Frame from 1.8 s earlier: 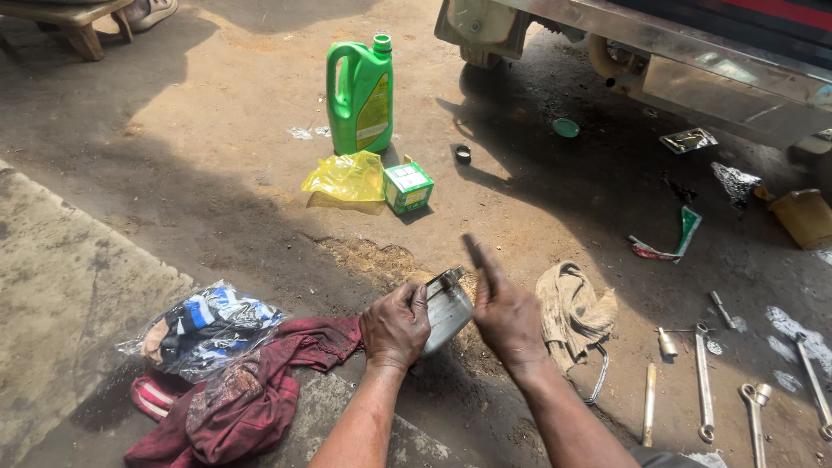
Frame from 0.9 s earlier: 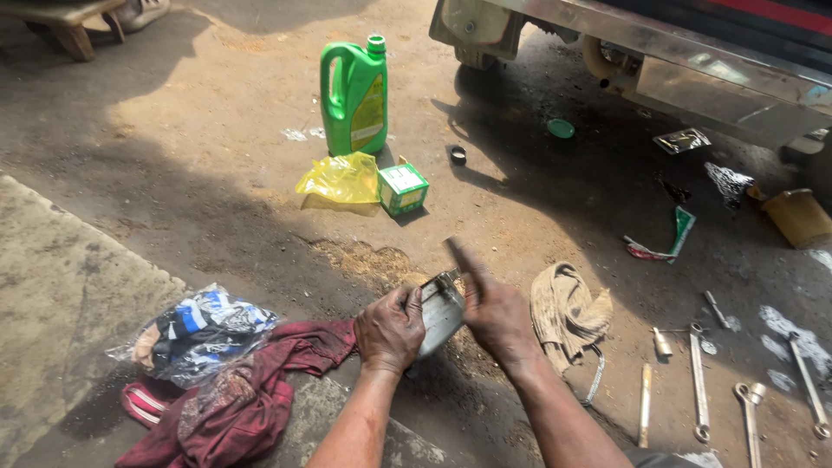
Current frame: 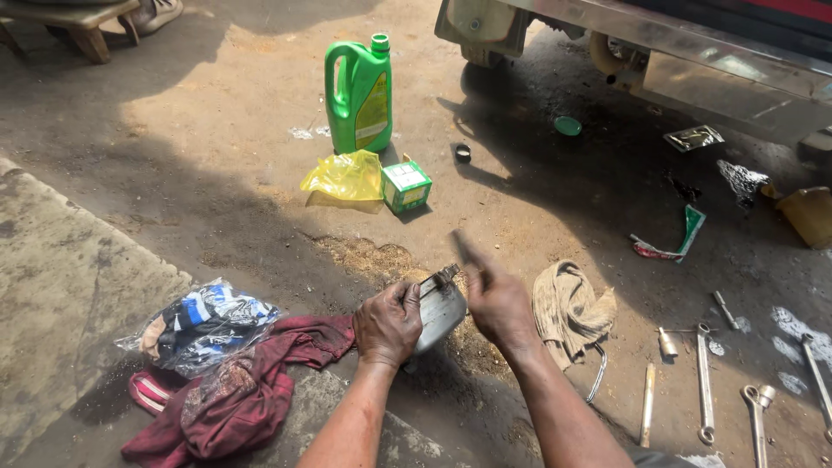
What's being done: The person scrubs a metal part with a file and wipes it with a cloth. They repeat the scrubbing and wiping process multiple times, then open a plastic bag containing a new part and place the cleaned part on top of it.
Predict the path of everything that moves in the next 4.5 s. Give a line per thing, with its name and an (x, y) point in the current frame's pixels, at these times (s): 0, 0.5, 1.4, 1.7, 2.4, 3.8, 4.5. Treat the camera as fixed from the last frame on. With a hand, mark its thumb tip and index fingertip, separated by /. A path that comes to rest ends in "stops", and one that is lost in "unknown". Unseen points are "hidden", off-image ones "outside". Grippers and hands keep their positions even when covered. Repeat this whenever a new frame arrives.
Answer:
gray metal engine cover: (438, 311) (436, 311) (434, 317) (443, 314) (417, 315) stops
flat metal file blade: (468, 255) (473, 263) (483, 270) (499, 317) (459, 288) (435, 286) (443, 277)
left hand: (416, 285)/(412, 289) (417, 285)/(413, 296) (417, 302)/(434, 286) (428, 311)/(417, 289) (430, 268)/(418, 278) (417, 268)/(404, 276) (412, 269)/(394, 282)
right hand: (467, 273)/(461, 240) (481, 277)/(475, 256) (494, 268)/(480, 271) (484, 291)/(488, 289) (448, 310)/(425, 312) (449, 303)/(437, 299) (447, 281)/(453, 272)

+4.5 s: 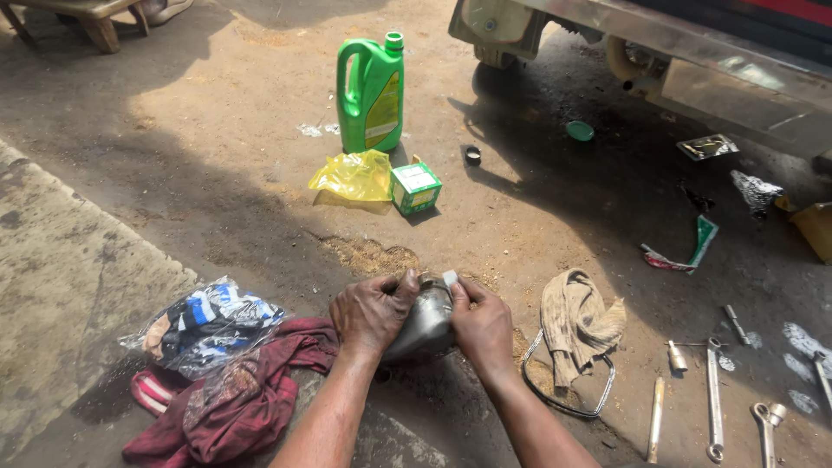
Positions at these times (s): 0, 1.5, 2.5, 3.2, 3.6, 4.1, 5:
flat metal file blade: (452, 286) (512, 410) (512, 410) (512, 410) (520, 415) (457, 290) (443, 295)
beige knitted cloth: (578, 322) (511, 300) (468, 329) (563, 245) (552, 275) stops
left hand: (422, 277)/(402, 288) (409, 275)/(394, 294) (412, 279)/(396, 289) (402, 282)/(391, 296) (386, 302)/(391, 300) (390, 304)/(394, 323) (392, 304)/(409, 315)
right hand: (456, 289)/(461, 279) (533, 287)/(544, 280) (460, 286)/(466, 283) (525, 272)/(558, 253) (489, 379)/(511, 384) (452, 295)/(447, 278) (424, 296)/(427, 281)

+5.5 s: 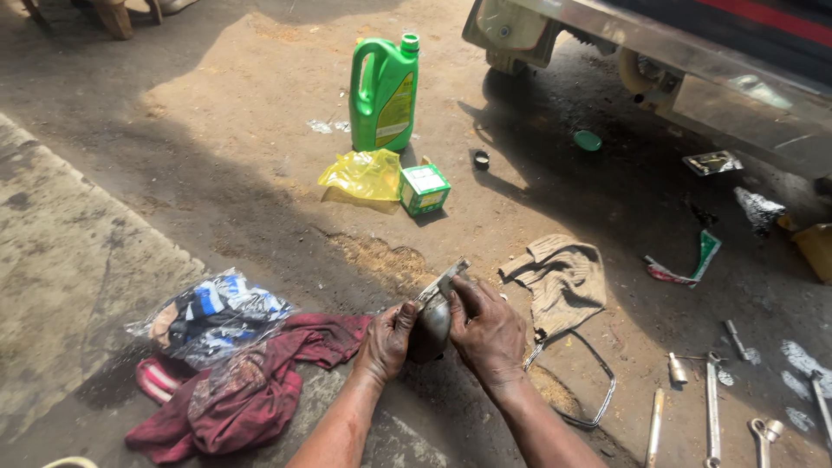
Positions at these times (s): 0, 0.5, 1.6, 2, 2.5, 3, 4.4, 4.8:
gray metal engine cover: (432, 319) (433, 321) (434, 322) (436, 320) (437, 321) (450, 318) (448, 316) (447, 312)
flat metal file blade: (452, 298) (443, 304) (458, 301) (457, 299) (461, 303) (516, 270) (479, 291) (477, 291)
left hand: (415, 301)/(413, 323) (417, 307)/(418, 326) (419, 304)/(421, 323) (418, 302)/(422, 323) (420, 306)/(420, 328) (416, 306)/(404, 297) (452, 312)/(432, 288) (449, 307)/(438, 288)
right hand: (444, 301)/(446, 290) (442, 308)/(439, 301) (445, 303)/(447, 305) (445, 303)/(449, 297) (449, 306)/(449, 300) (507, 282)/(514, 260) (466, 288)/(471, 280) (466, 294)/(471, 285)

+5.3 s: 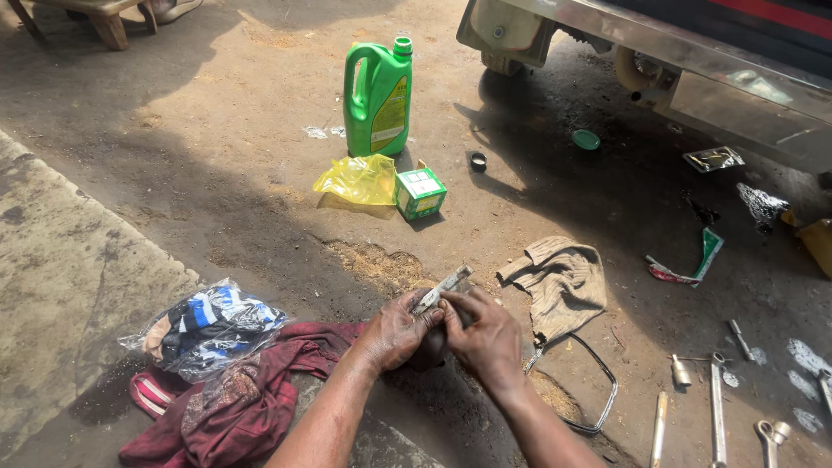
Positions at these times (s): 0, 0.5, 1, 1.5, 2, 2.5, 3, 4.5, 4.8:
gray metal engine cover: (434, 322) (437, 324) (442, 320) (448, 322) (449, 327) (454, 314) (452, 318) stops
flat metal file blade: (458, 308) (460, 303) (475, 295) (491, 291) (469, 285) (513, 248) (507, 259) (505, 262) (500, 269)
right hand: (451, 304)/(455, 297) (453, 292)/(455, 289) (455, 294)/(459, 284) (466, 286)/(472, 282) (473, 284)/(466, 265) (488, 263)/(483, 276) (479, 272)/(490, 277) (485, 281)/(492, 290) (475, 279)/(480, 285)

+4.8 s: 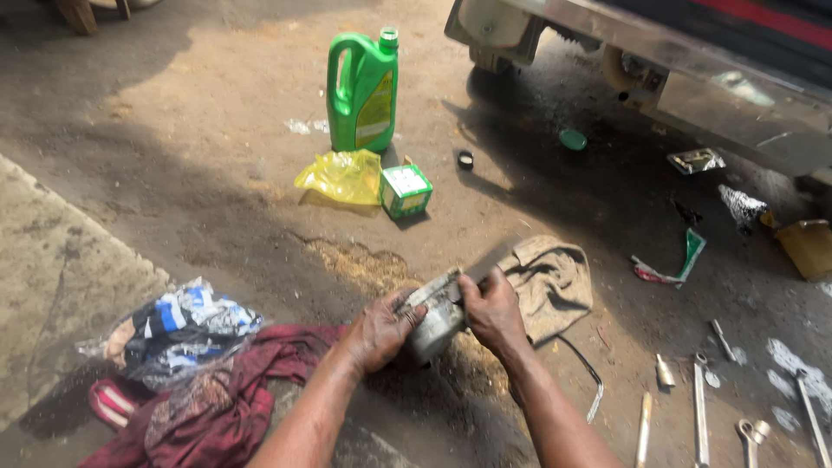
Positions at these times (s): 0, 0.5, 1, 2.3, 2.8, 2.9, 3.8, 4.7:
right hand: (459, 275)/(464, 281) (463, 280)/(467, 283) (468, 279)/(478, 290) (454, 276)/(469, 287) (463, 274)/(468, 281) (457, 284)/(466, 283) (454, 292)/(459, 296) (458, 283)/(460, 290)

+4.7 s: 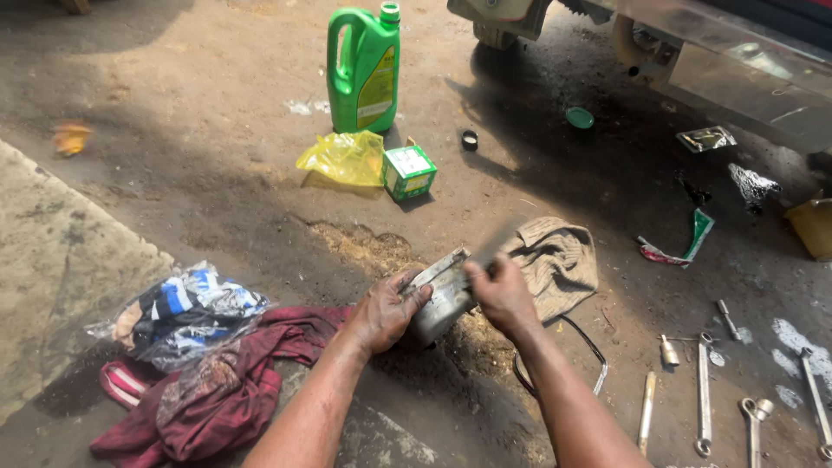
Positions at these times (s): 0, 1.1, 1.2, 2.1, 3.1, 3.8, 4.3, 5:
gray metal engine cover: (439, 299) (425, 312) (431, 303) (432, 302) (424, 316) stops
flat metal file blade: (485, 254) (461, 255) (481, 249) (475, 251) (445, 267) (455, 257) (461, 254) (452, 259)
left hand: (430, 289)/(429, 276) (414, 262)/(417, 304) (412, 264)/(415, 302) (414, 264)/(416, 299) (418, 265)/(421, 297) (397, 271)/(420, 295) stops
right hand: (463, 268)/(465, 275) (445, 274)/(449, 271) (446, 277)/(448, 278) (438, 279)/(438, 281) (435, 289)/(434, 289) (435, 279)/(434, 282) (435, 284)/(435, 294) (431, 288)/(433, 296)

